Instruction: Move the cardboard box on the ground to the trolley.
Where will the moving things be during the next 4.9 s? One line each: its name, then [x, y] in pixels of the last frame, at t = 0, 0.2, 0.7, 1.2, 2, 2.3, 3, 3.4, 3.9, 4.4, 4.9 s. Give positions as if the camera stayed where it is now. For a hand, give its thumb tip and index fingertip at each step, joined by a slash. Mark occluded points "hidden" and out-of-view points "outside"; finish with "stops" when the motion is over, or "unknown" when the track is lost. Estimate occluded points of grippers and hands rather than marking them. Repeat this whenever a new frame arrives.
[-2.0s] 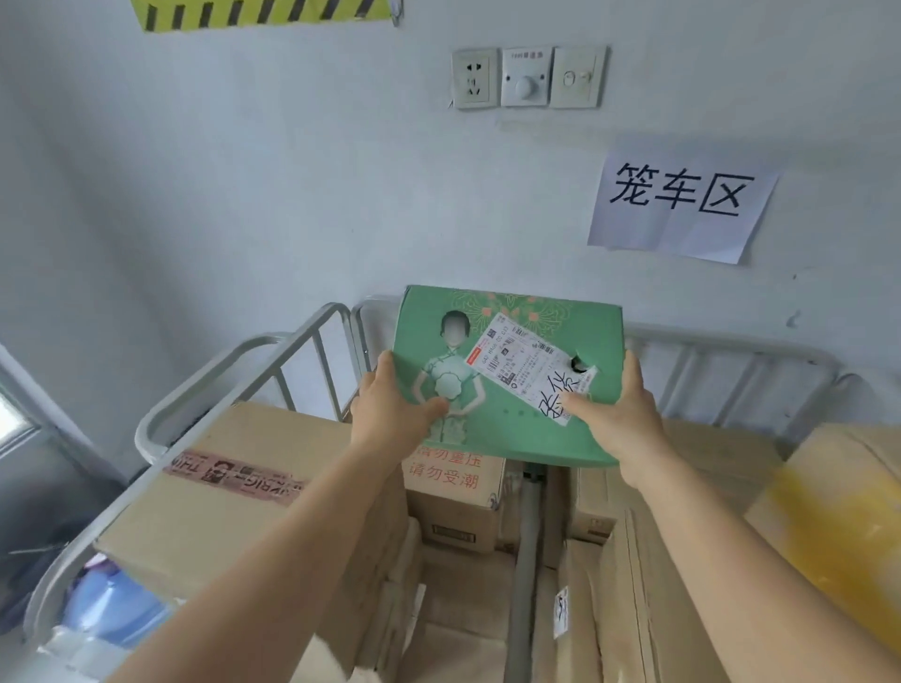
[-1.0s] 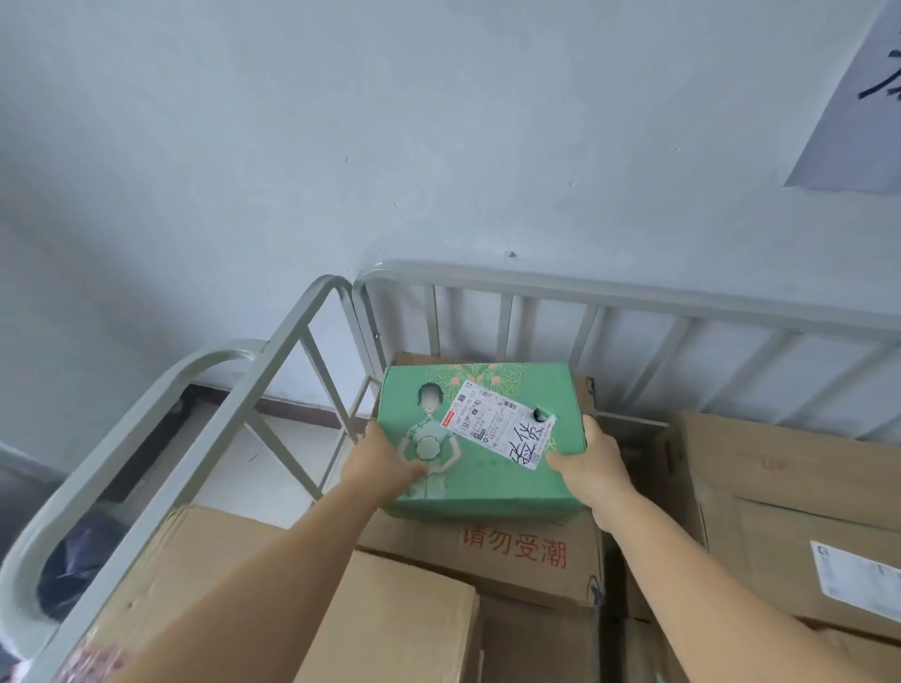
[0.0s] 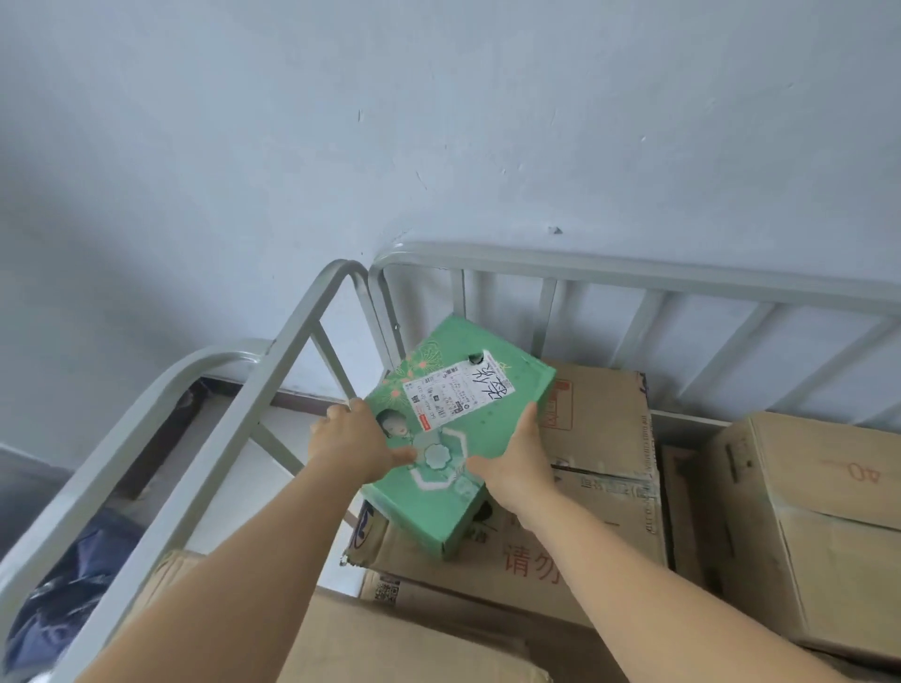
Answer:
green printed box: [450, 427] [435, 419] [432, 419] [438, 416] [418, 411] stops
cardboard box with yellow tape: hidden hidden hidden hidden hidden hidden hidden hidden outside [656, 470] [594, 434]
left hand: [421, 451]/[357, 411] [409, 465]/[357, 440] [401, 468]/[348, 408] [422, 466]/[386, 393] unknown
right hand: [464, 463]/[528, 397] [456, 437]/[500, 375] [449, 464]/[496, 392] [464, 470]/[506, 398] unknown

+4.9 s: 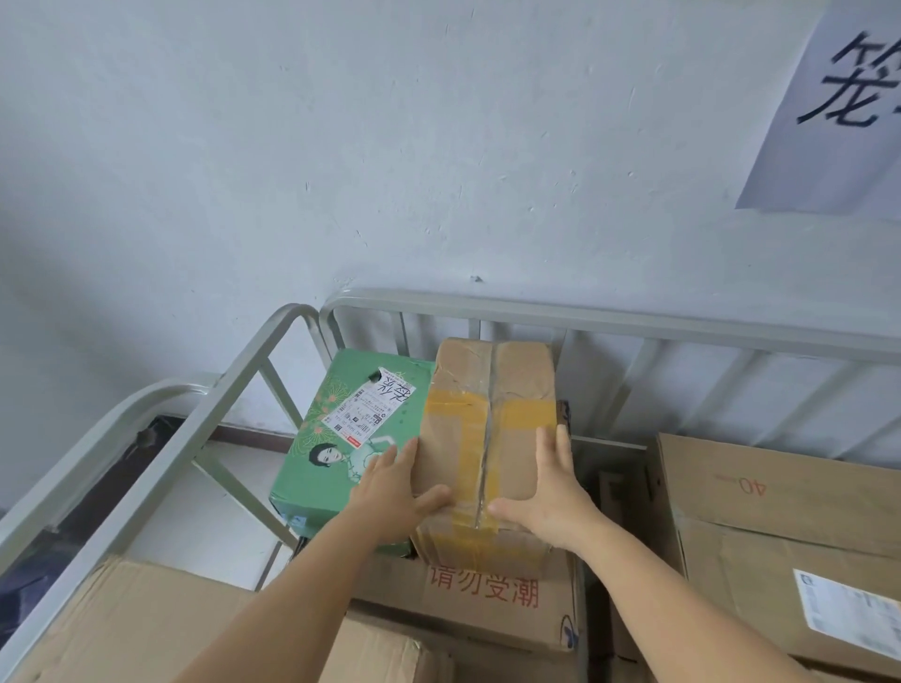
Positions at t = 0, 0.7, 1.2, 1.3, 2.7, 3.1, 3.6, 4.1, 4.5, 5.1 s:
cardboard box with yellow tape: [487, 448] [480, 421] stops
cardboard box with pink printed tape: [176, 631] [176, 631] [176, 631] [176, 631] outside outside outside outside outside outside
left hand: [451, 484]/[411, 431] [443, 453]/[414, 400] [384, 500]/[392, 432] [382, 498]/[393, 432] outside/[79, 659] outside outside outside/[594, 661] [847, 567]/[754, 490] [773, 465]/[708, 394]
right hand: [485, 503]/[546, 420] [469, 471]/[521, 394] [467, 500]/[488, 412] [471, 501]/[489, 414] outside/[423, 675] outside outside outside outside outside

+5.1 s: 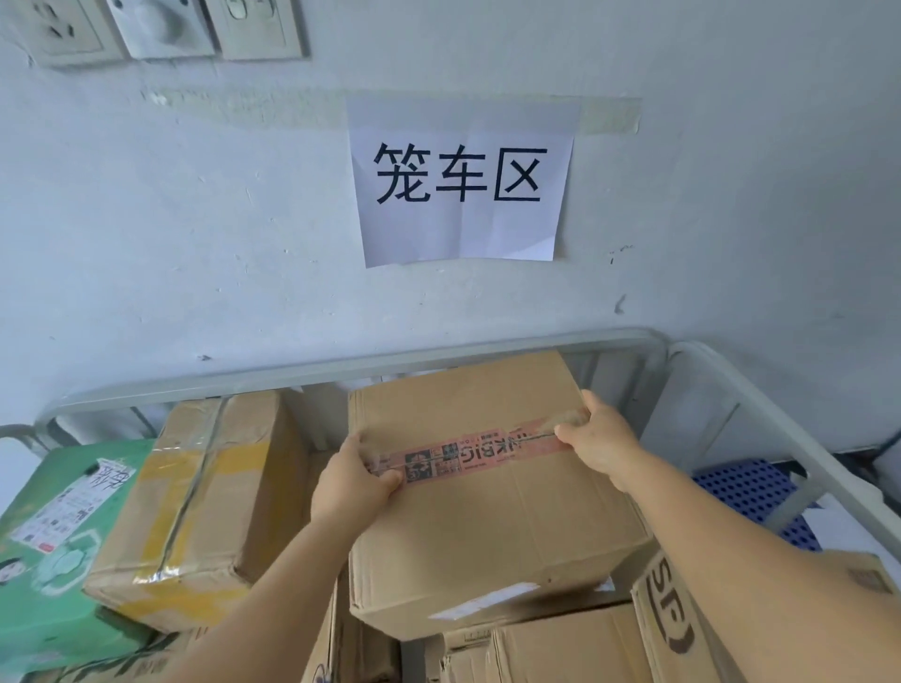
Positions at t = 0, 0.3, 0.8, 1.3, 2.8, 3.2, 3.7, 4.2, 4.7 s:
cardboard box with pink printed tape: [493, 486] [495, 485] [482, 493] [425, 513] outside outside outside outside outside
left hand: [402, 469]/[362, 423] [409, 443]/[380, 412] [396, 472]/[365, 451] [308, 560]/[267, 550] outside outside outside outside outside
right hand: [554, 425]/[582, 388] [556, 414]/[581, 386] [554, 455]/[603, 451] [492, 452]/[522, 429] outside outside outside outside outside

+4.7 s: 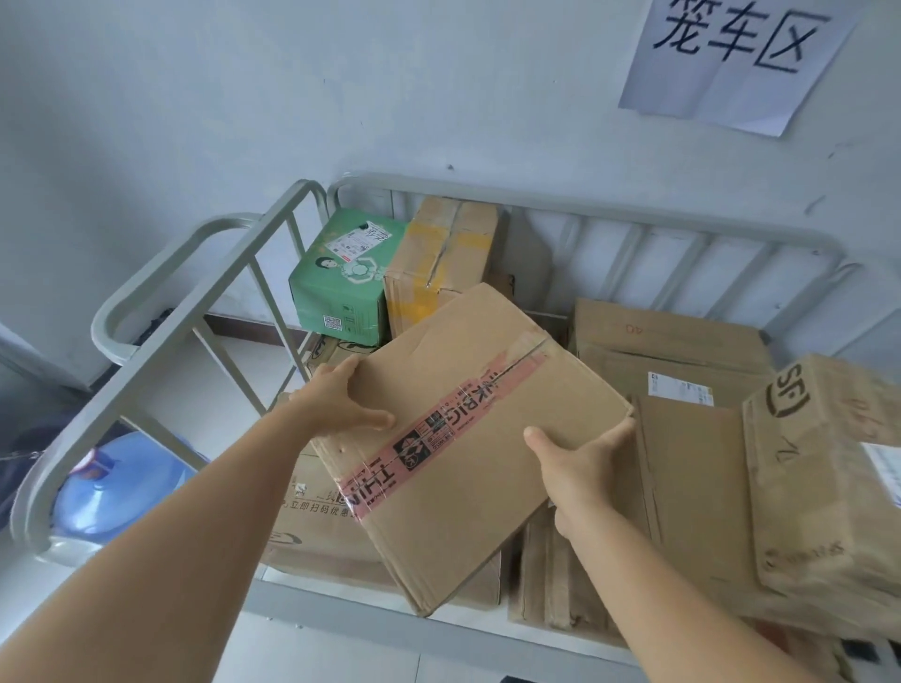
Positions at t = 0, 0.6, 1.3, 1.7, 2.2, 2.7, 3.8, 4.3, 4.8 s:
cardboard box with pink printed tape: [467, 439] [504, 443] [459, 462] [461, 487] [458, 500] [461, 499] [474, 491] stops
left hand: [395, 421]/[361, 356] [446, 414]/[408, 390] [409, 467]/[373, 444] [411, 504]/[375, 464] [407, 511]/[378, 466] [408, 508]/[376, 456] [283, 498]/[287, 440] [353, 438]/[345, 391] [401, 286]/[375, 262]
right hand: [518, 421]/[606, 419] [575, 393]/[603, 387] [524, 425]/[546, 408] [511, 468]/[543, 444] [508, 486]/[540, 460] [512, 488]/[550, 465] [400, 476]/[440, 425] [412, 433]/[460, 403] [448, 307]/[489, 300]

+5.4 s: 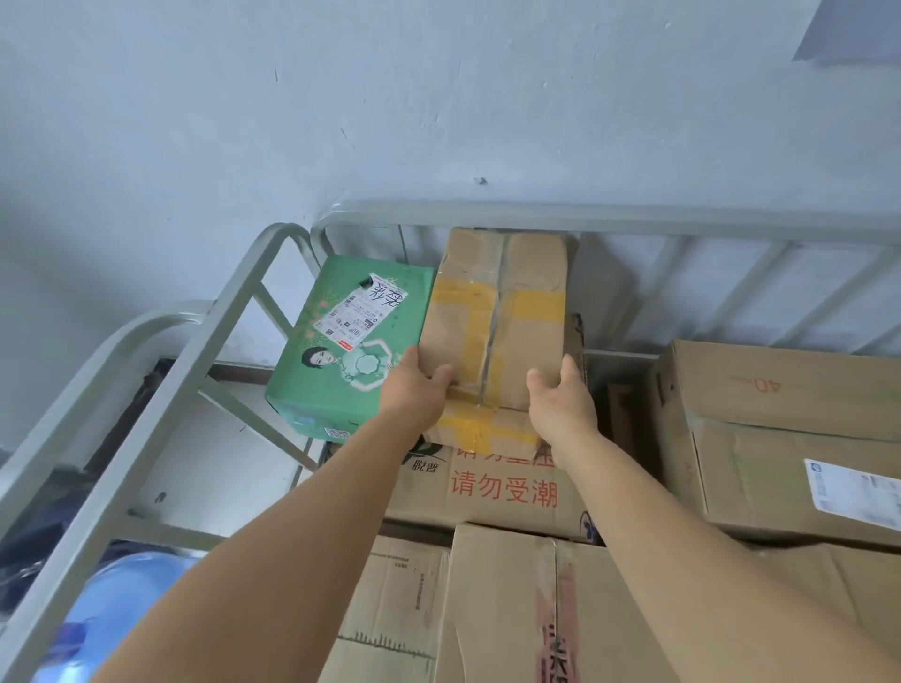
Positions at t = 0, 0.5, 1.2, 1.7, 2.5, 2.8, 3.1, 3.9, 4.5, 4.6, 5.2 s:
green printed box: [349, 345] [349, 345] [349, 345] [349, 345] [349, 345] [349, 345] [349, 345] [356, 347] [395, 358] [394, 356] [395, 364]
cardboard box with yellow tape: [496, 338] [492, 407] [337, 647] [293, 668] outside outside outside [301, 583] stops
left hand: [448, 362]/[415, 346] [412, 475]/[372, 430] outside outside outside outside/[184, 673] [254, 674]/[212, 573] [317, 415]/[286, 329] [364, 428]/[323, 357] [370, 429]/[331, 359] [581, 593]/[573, 449]
right hand: [539, 365]/[572, 349] [550, 488]/[597, 447] outside outside outside outside [308, 681]/[385, 576] [343, 396]/[397, 353] [389, 411]/[433, 363] [389, 409]/[432, 364] [668, 615]/[748, 502]

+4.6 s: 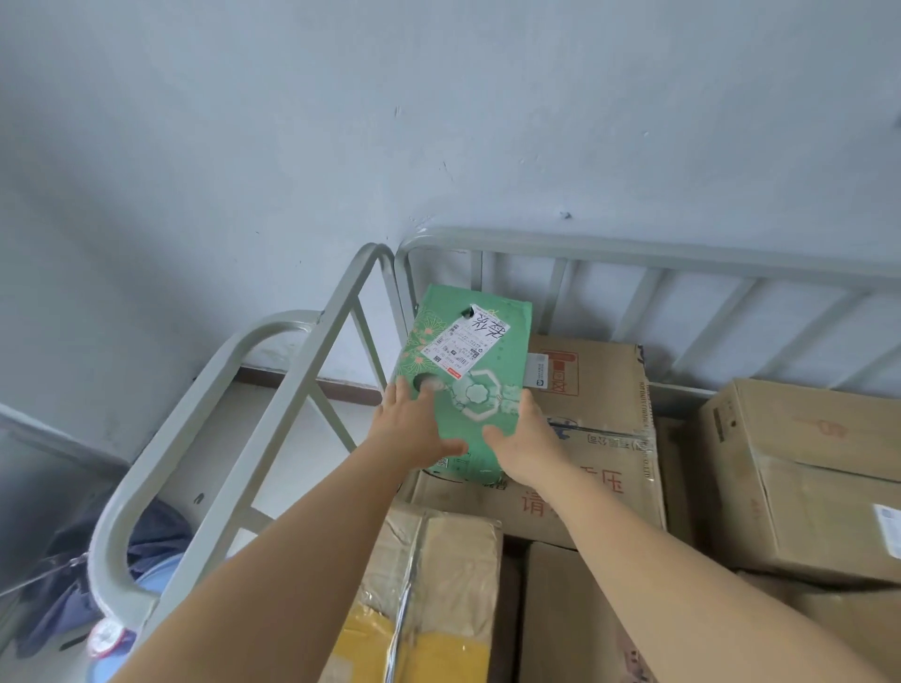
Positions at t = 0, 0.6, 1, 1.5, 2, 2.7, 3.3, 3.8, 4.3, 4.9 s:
small SF cardboard box with white labels: hidden outside outside outside outside outside [868, 453] [853, 457] [875, 460] [879, 473]
left hand: [467, 442]/[426, 373] [741, 605]/[725, 470] outside outside outside outside outside/[896, 405] outside/[861, 359] outside/[830, 397] outside/[855, 441]
right hand: [486, 424]/[522, 385] [834, 630]/outside outside unknown

